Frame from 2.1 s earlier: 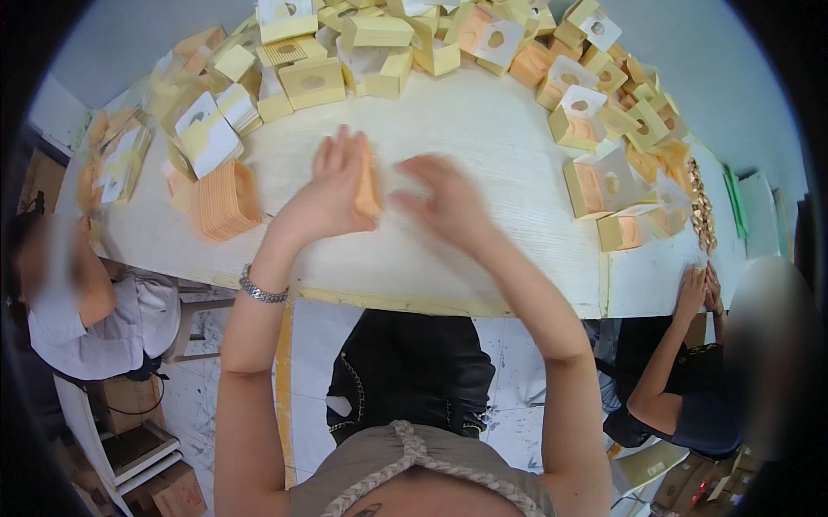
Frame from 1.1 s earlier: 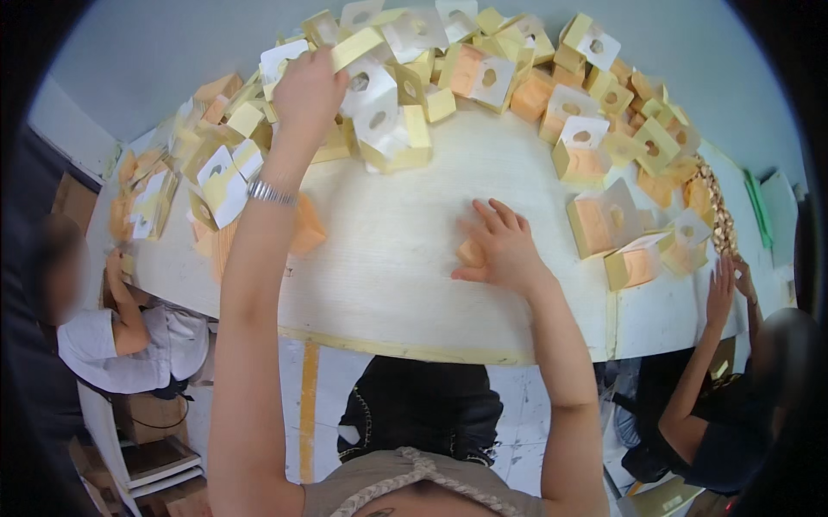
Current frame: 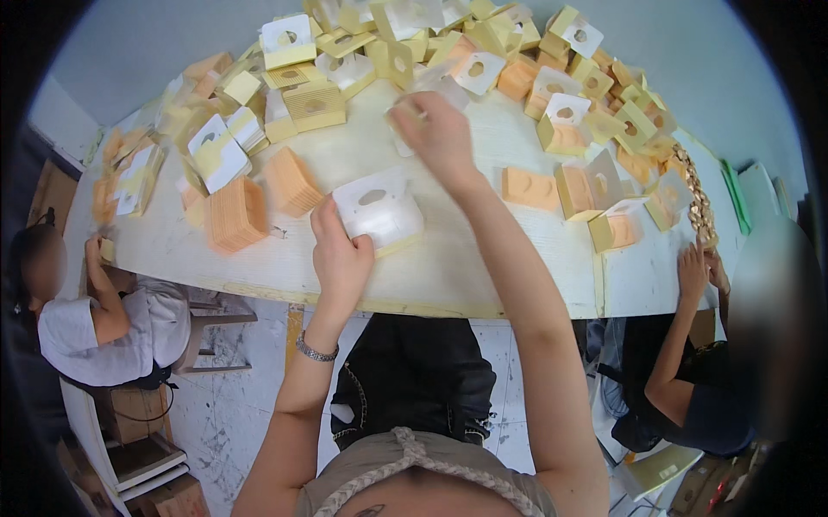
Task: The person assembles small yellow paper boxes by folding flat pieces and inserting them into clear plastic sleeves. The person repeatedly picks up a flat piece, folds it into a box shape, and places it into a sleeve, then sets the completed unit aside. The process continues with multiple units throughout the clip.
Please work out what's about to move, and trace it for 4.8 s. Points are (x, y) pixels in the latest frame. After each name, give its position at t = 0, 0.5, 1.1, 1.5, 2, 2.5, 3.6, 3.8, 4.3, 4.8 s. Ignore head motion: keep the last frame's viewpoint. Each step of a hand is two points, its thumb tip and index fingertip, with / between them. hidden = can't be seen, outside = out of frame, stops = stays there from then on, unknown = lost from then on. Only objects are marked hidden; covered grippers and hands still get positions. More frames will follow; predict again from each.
orange plastic tray: (530, 189) (514, 185) (403, 228) (404, 237) (428, 220) (426, 221) (414, 238) (413, 237) (420, 237) (441, 227)
yellow paper box with open lid: (379, 213) (414, 213) (426, 220) (428, 228) (439, 218) (437, 218) (434, 220) (436, 221) stops
yellow paper box with open lid: (417, 119) (398, 132) stops
yellow paper box with open lid: (442, 93) (429, 123) stops
left hand: (355, 233)/(333, 196) (412, 250)/(370, 197) (425, 264)/(395, 204) (424, 264)/(396, 207) (427, 267)/(402, 203) (425, 261)/(403, 198) (424, 262)/(402, 200) (424, 261)/(406, 200) stops
right hand: (394, 118)/(402, 106) (528, 204)/(520, 173) (438, 248)/(411, 230) (450, 263)/(409, 231) (477, 223)/(447, 196) (479, 227)/(456, 211) (434, 255)/(415, 232) (430, 254)/(416, 234) (441, 253)/(430, 231) (439, 268)/(425, 244)

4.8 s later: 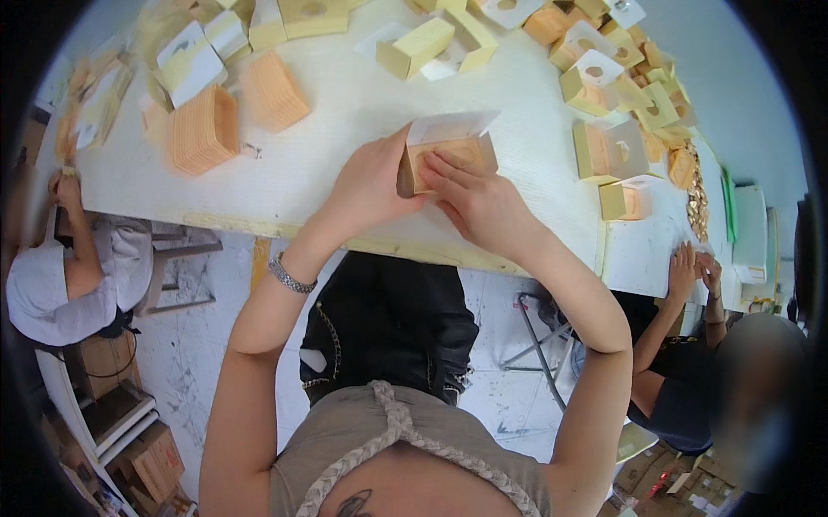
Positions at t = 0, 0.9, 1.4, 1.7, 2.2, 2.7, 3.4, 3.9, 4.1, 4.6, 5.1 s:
short stack of orange trays: (274, 92) (322, 124) (271, 116) stops
orange plastic tray: (450, 162) (554, 106) stops
yellow paper box with open lid: (448, 155) (568, 104) stops
orange plastic tray: hidden (333, 124) (461, 148) (492, 168) (554, 144) (441, 180) (440, 190) (467, 171) (461, 162) (452, 171) (455, 166)
yellow paper box with open lid: (411, 48) (411, 48) (421, 43) (419, 134) (436, 161) (458, 169) (457, 173) (477, 160) (474, 149) (458, 161) (458, 158)
left hand: (424, 197)/(415, 125) (324, 154)/(325, 80) (416, 73)/(406, 38) (383, 160)/(399, 138) (394, 155)/(408, 118) (414, 199)/(421, 153) (427, 229)/(424, 165) (432, 215)/(422, 153) (443, 207)/(434, 133) (441, 210)/(415, 142) (438, 201)/(416, 142)
right hand: (440, 207)/(428, 177) (321, 146)/(330, 146) (490, 141)/(505, 122) (492, 199)/(482, 152) (498, 169)/(539, 123) (466, 207)/(445, 158) (461, 216)/(436, 176) (467, 195)/(470, 167) (462, 186)/(460, 168) (492, 195)/(483, 170) (493, 187)/(494, 150)

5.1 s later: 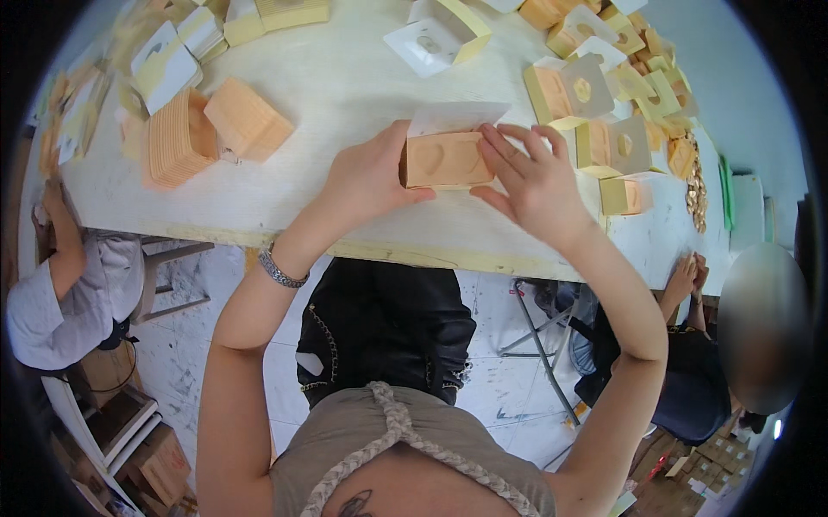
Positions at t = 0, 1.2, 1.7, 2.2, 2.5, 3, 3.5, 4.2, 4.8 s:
orange plastic tray: (552, 94) (552, 94) hidden hidden hidden hidden hidden (589, 62) hidden
yellow paper box with open lid: (567, 92) (567, 92) (567, 92) (567, 92) (567, 92) (567, 92) (567, 92) (622, 59) (610, 62)
orange plastic tray: (448, 159) (437, 163) (551, 115) stops
yellow paper box with open lid: (450, 151) (452, 150) (567, 109) stops
yellow paper box with open lid: (439, 34) (439, 34) (439, 34) (439, 34) (439, 34) (439, 34) (470, 32) (375, 95) (347, 128)
closed yellow striped box: hidden hidden (439, 11) (454, 24) (468, 17) outside (641, 95) (641, 95) hidden
left hand: (430, 197)/(405, 134) (420, 196)/(404, 133) (396, 172)/(406, 124) (397, 158)/(383, 98) (392, 158)/(385, 107) (391, 161)/(392, 121) (392, 159)/(377, 102) (341, 94)/(349, 90) (341, 143)/(316, 103)
right hand: (489, 182)/(489, 143) (433, 202)/(422, 182) (469, 55)/(483, 23) (449, 54)/(484, 19) (484, 15)/(501, 8) outside (430, 72)/(455, 56) (598, 117)/(621, 103) (491, 123)/(512, 77)

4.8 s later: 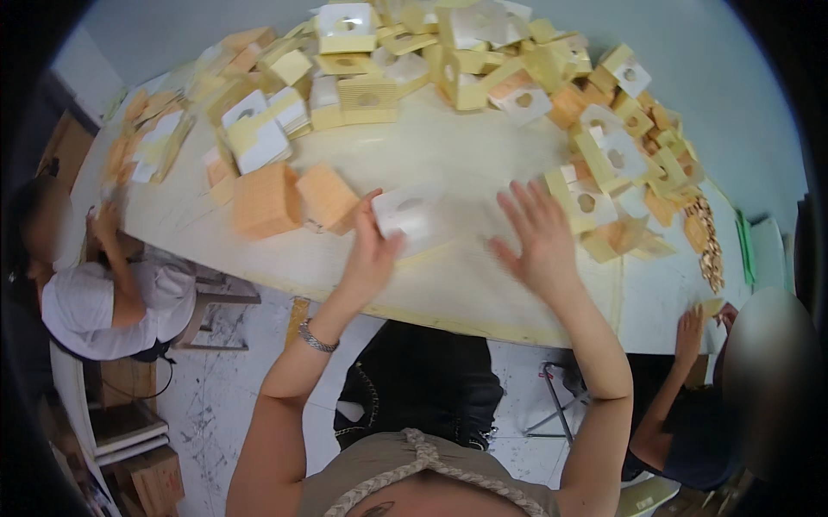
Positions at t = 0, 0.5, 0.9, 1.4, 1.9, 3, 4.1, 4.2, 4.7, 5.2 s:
short stack of orange trays: (327, 198) (327, 198) (314, 177) (331, 205) stops
yellow paper box with open lid: (414, 220) (433, 238) (438, 241) (438, 241) (445, 238) (453, 254) (455, 243) (455, 238) (454, 247) (468, 246)
orange plastic tray: hidden hidden (363, 200) (502, 165) (511, 287) (451, 266) (453, 259) (451, 255) (455, 253) (469, 252)
left hand: (408, 232)/(388, 196) (420, 269)/(402, 210) (382, 222)/(354, 159) (486, 284)/(467, 194) (401, 243)/(408, 206) (438, 291)/(428, 231) (438, 288)/(427, 240) (439, 285)/(427, 239) (441, 283)/(428, 242) (448, 283)/(442, 233)
right hand: (523, 220)/(540, 181) (359, 169)/(372, 171) (352, 202)/(367, 197) (539, 148)/(525, 155) (546, 248)/(537, 259) (472, 291)/(461, 268) (490, 278)/(471, 260) (489, 273)/(469, 254) (494, 278)/(483, 244) (499, 279)/(493, 246)

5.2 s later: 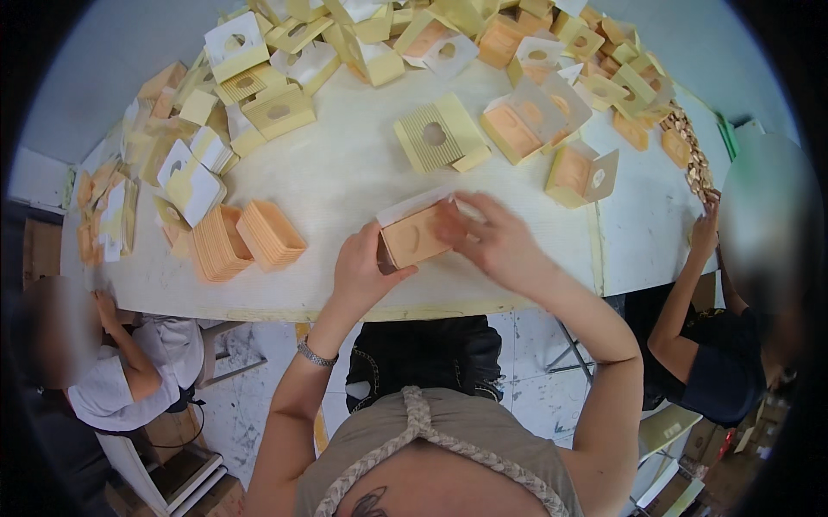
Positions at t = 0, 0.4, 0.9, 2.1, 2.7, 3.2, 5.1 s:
yellow paper box with open lid: (417, 229) (422, 227) (426, 216) (438, 216) (442, 228) (432, 208) (576, 201)
orange plastic tray: (418, 237) (424, 232) (427, 222) (438, 222) (442, 234) (433, 218) (567, 201)
left hand: (411, 266)/(389, 221) (415, 271)/(389, 217) (423, 258)/(394, 207) (435, 260)/(407, 210) (443, 269)/(420, 217) (423, 246)/(403, 206) (474, 13)/outside
right hand: (457, 254)/(441, 224) (466, 252)/(454, 230) (468, 246)/(452, 223) (477, 231)/(468, 215) (468, 213)/(459, 200) (443, 263)/(439, 225) (582, 58)/(578, 54)

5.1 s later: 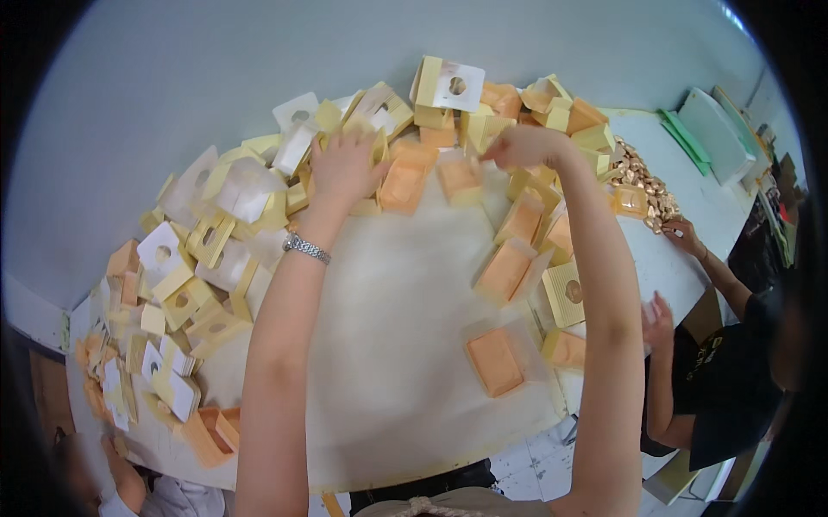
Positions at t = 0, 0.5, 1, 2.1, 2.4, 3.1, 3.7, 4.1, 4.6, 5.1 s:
yellow paper box with open lid: (448, 85) (451, 111) (416, 130) hidden hidden hidden hidden hidden hidden hidden
yellow paper box with open lid: (549, 98) (549, 98) (563, 99) (427, 182) (442, 180) stops
yellow paper box with open lid: (296, 127) (296, 127) (305, 123) (335, 107) stops
orange plastic tray: hidden hidden hidden (276, 180) (317, 204) (358, 254) (380, 244) (409, 237) (403, 233) (404, 242)
yellow paper box with open lid: hidden hidden hidden (598, 125) (616, 147) (552, 117) hidden hidden hidden hidden
yellow box with orange tray inside: hidden (592, 170) (592, 170) (592, 170) (592, 170) (592, 170) (592, 170) (600, 176) (573, 116) hidden
left hand: (375, 161)/(365, 127) (336, 174)/(316, 131) (297, 146)/(266, 114) (305, 230)/(279, 199) (330, 255)/(304, 219) (349, 297)/(344, 290) (363, 286)/(364, 265) (385, 276)/(385, 254) (381, 273)/(382, 249) (384, 278)/(384, 261)
right hand: (504, 161)/(500, 156) (485, 141)/(477, 139) (569, 109)/(565, 87) (480, 202)/(476, 184) (612, 125)/(634, 135) (530, 178)/(519, 149) (580, 156)/(584, 150) (600, 182)/(609, 159) (595, 104)/(572, 111) (561, 104)/(552, 92)

